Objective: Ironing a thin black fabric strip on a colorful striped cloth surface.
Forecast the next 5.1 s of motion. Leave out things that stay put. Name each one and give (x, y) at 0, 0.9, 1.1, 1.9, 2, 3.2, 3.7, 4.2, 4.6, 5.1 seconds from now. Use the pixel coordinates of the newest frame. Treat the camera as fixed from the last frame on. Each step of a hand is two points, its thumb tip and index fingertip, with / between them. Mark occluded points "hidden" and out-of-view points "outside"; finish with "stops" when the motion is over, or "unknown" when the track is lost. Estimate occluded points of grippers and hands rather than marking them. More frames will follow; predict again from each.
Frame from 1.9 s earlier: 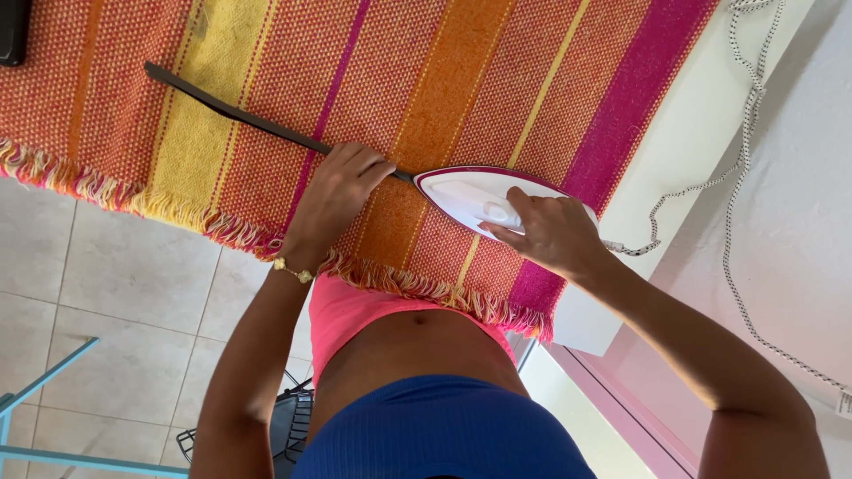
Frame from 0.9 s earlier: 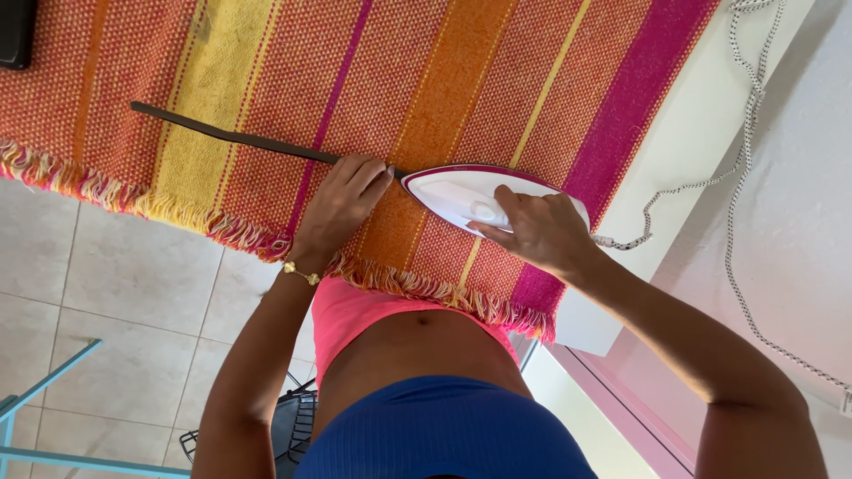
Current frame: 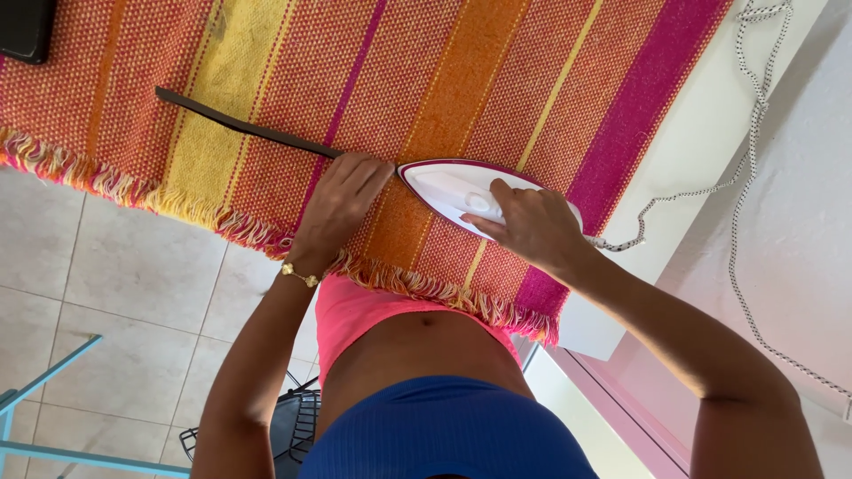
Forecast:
white and magenta clothes iron: (486, 198) (480, 192) (478, 192) (488, 201) (489, 201) (463, 196) (457, 191) (453, 189) (447, 186) (442, 182)
thin black fabric strip: (330, 153) (325, 151) (318, 148) (371, 165) (373, 165) (357, 163) (350, 161) (345, 162) (338, 161) (331, 157)
left hand: (384, 176)/(388, 170) (373, 169)/(378, 164) (369, 165)/(373, 164) (347, 171)/(358, 169) (347, 172)/(359, 168) (326, 171)/(346, 168) (324, 171)/(341, 166) (317, 169)/(335, 165) (314, 169)/(331, 164) (309, 165)/(323, 160)
right hand: (471, 221)/(499, 206) (464, 213)/(491, 198) (463, 214)/(491, 197) (466, 221)/(488, 203) (464, 221)/(486, 203) (436, 220)/(459, 200) (430, 215)/(454, 196) (426, 210)/(450, 191) (422, 210)/(443, 190) (415, 205)/(437, 185)

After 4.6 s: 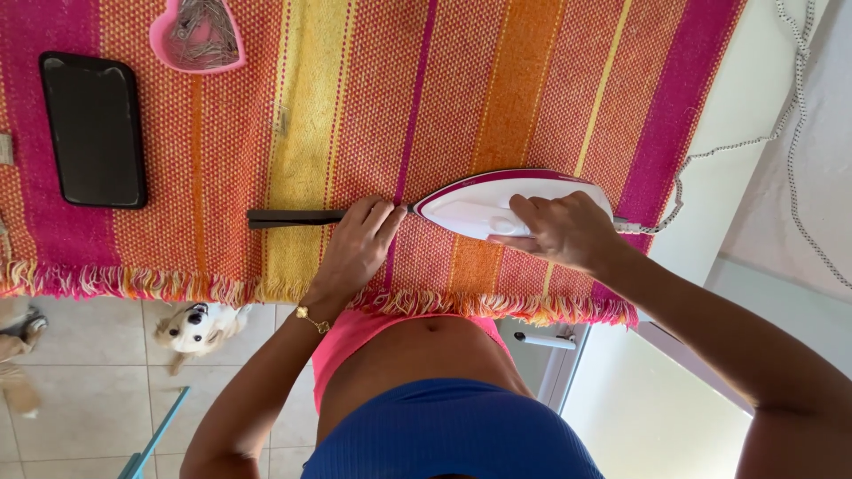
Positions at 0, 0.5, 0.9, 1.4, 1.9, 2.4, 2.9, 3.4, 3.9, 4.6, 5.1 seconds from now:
white and magenta clothes iron: (513, 205) (507, 203) (506, 203) (501, 203) (501, 206) (551, 198) (626, 136) stops
thin black fabric strip: (409, 209) (403, 208) (399, 209) (395, 211) (398, 210) (434, 207) (445, 209) (442, 208) (440, 207) (548, 223) (543, 222)
left hand: (389, 221)/(402, 213) (386, 221)/(397, 213) (378, 223)/(387, 214) (379, 223)/(387, 215) (377, 224)/(388, 213) (380, 222)/(387, 214) (380, 227)/(390, 213) (500, 243)/(505, 201) (498, 243)/(507, 204) (483, 223)/(491, 205) (477, 218)/(483, 211)
right hand: (502, 240)/(518, 216) (496, 237)/(512, 213) (495, 237)/(511, 213) (489, 239)/(503, 216) (488, 239)/(505, 217) (548, 222)/(574, 200) (631, 155)/(661, 128) (524, 243)/(534, 211) (594, 219)/(599, 204) (592, 238)/(609, 221) (504, 216)/(507, 209)

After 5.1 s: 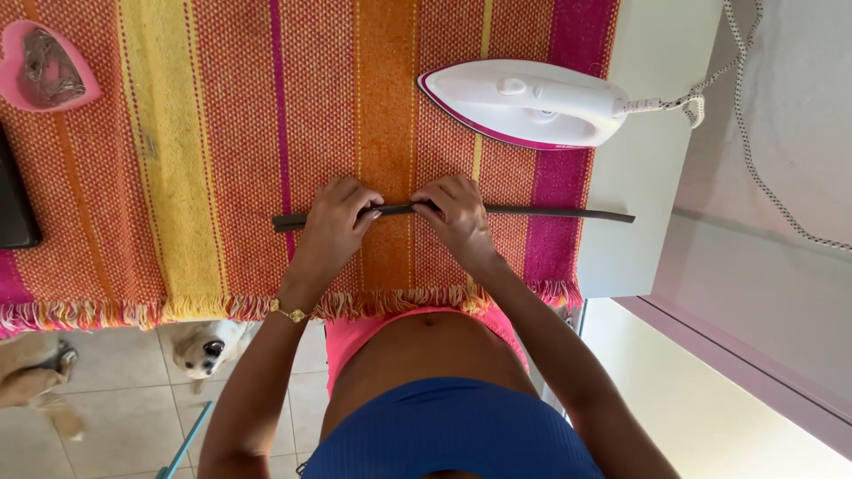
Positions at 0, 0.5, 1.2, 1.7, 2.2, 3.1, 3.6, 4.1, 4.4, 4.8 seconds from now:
white and magenta clothes iron: (526, 102) (526, 102) (526, 102) (521, 103) (494, 214) (480, 209) (472, 207) (462, 206) (459, 205) (455, 205)
thin black fabric strip: (453, 208) (451, 209) (447, 208) (444, 209) (397, 211) (376, 213) (368, 215) (363, 216) (358, 216) (350, 219)
left hand: (378, 212)/(381, 205) (366, 213)/(382, 215) (366, 214)/(387, 212) (364, 224)/(390, 207) (369, 218)/(383, 217) (358, 223)/(366, 219) (347, 223)/(357, 219) (345, 230)/(354, 222) (338, 231)/(348, 225) (332, 233)/(342, 229)
right hand: (415, 206)/(415, 199) (434, 208)/(428, 210) (504, 209)/(499, 207) (497, 114)/(527, 90) (480, 255)/(494, 229) (464, 244)/(480, 220) (457, 244)/(472, 219) (444, 245)/(459, 220) (440, 244)/(455, 217) (436, 244)/(453, 218)

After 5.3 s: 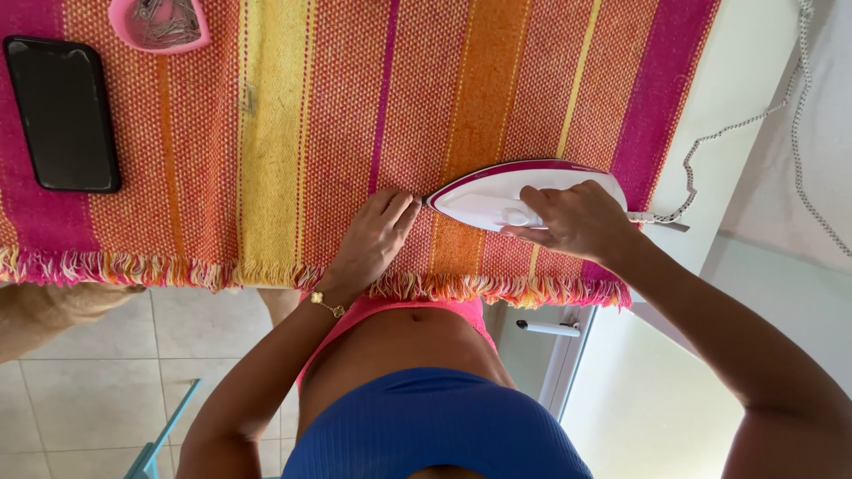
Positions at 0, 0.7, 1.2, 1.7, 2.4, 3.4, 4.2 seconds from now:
white and magenta clothes iron: (526, 196) (518, 193) (513, 191) (507, 190) (499, 189) (490, 189) (481, 188)
thin black fabric strip: (425, 201) (415, 202) (411, 203) (404, 206) (396, 207) (383, 212) (373, 213)
left hand: (407, 216)/(417, 210) (397, 215)/(408, 208) (392, 219)/(404, 212) (389, 217)/(397, 212) (384, 218)/(389, 214) (369, 218)/(378, 216) (357, 230)/(372, 217)
right hand: (512, 232)/(528, 209) (506, 229)/(521, 207) (502, 229)/(515, 206) (494, 228)/(509, 205) (487, 227)/(503, 205) (477, 227)/(491, 204) (468, 225)/(484, 203)

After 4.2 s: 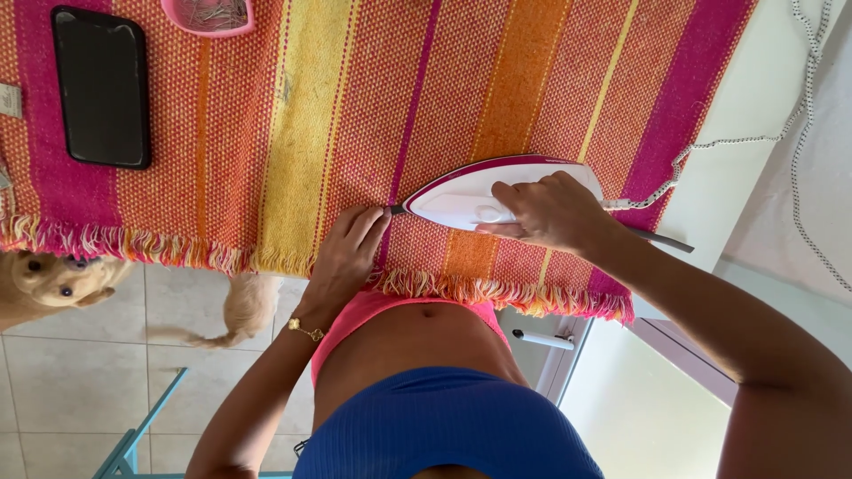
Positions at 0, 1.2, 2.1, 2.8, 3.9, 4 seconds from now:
white and magenta clothes iron: (503, 193) (482, 191) (481, 191) stops
thin black fabric strip: (397, 209) (660, 246) stops
left hand: (377, 225)/(392, 213) (334, 230)/(361, 236) (352, 233)/(349, 257) (344, 232)/(348, 262) stops
right hand: (487, 228)/(505, 207) (463, 232)/(477, 209) (463, 232)/(475, 203) (457, 235)/(472, 211) stops

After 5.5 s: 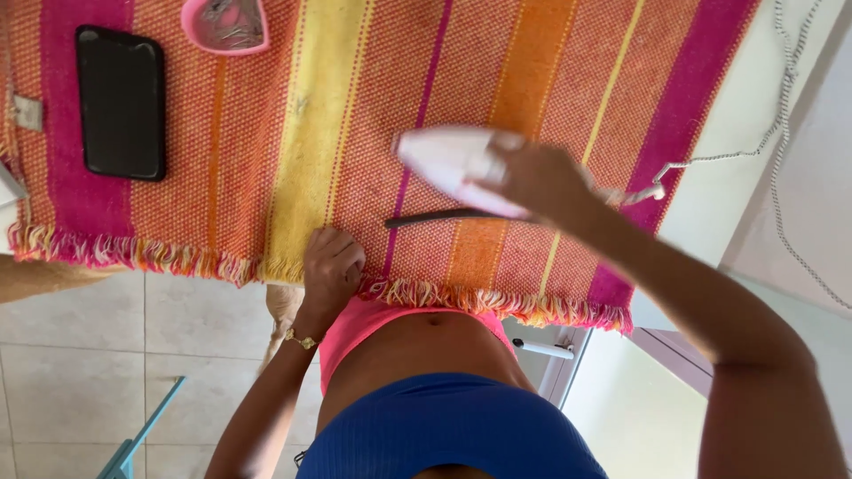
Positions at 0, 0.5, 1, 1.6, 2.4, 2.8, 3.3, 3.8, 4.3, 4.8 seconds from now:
white and magenta clothes iron: (490, 172) (556, 76) (541, 73) (541, 73) (557, 88) (585, 233) (563, 224) (546, 222) (530, 219) (514, 216)
thin black fabric strip: (493, 214) (568, 225) (561, 226) (350, 163) (323, 153) (326, 155) (326, 155) (317, 149) stops
left hand: (346, 244)/(354, 271) (445, 230)/(449, 212) (446, 216)/(449, 209) (284, 142)/(291, 116) (493, 234)/(503, 201) (489, 231)/(500, 200) (464, 198)/(464, 198) (444, 188)/(441, 188) (432, 186)/(428, 184) (417, 182)/(412, 179)
right hand: (466, 185)/(492, 151) (600, 94)/(626, 58) (667, 252)/(669, 248) (532, 207)/(534, 202) (555, 104)/(573, 62) (591, 256)/(604, 236) (565, 254)/(577, 231) (543, 250)/(559, 231) (527, 248)/(542, 229) (510, 242)/(526, 222)

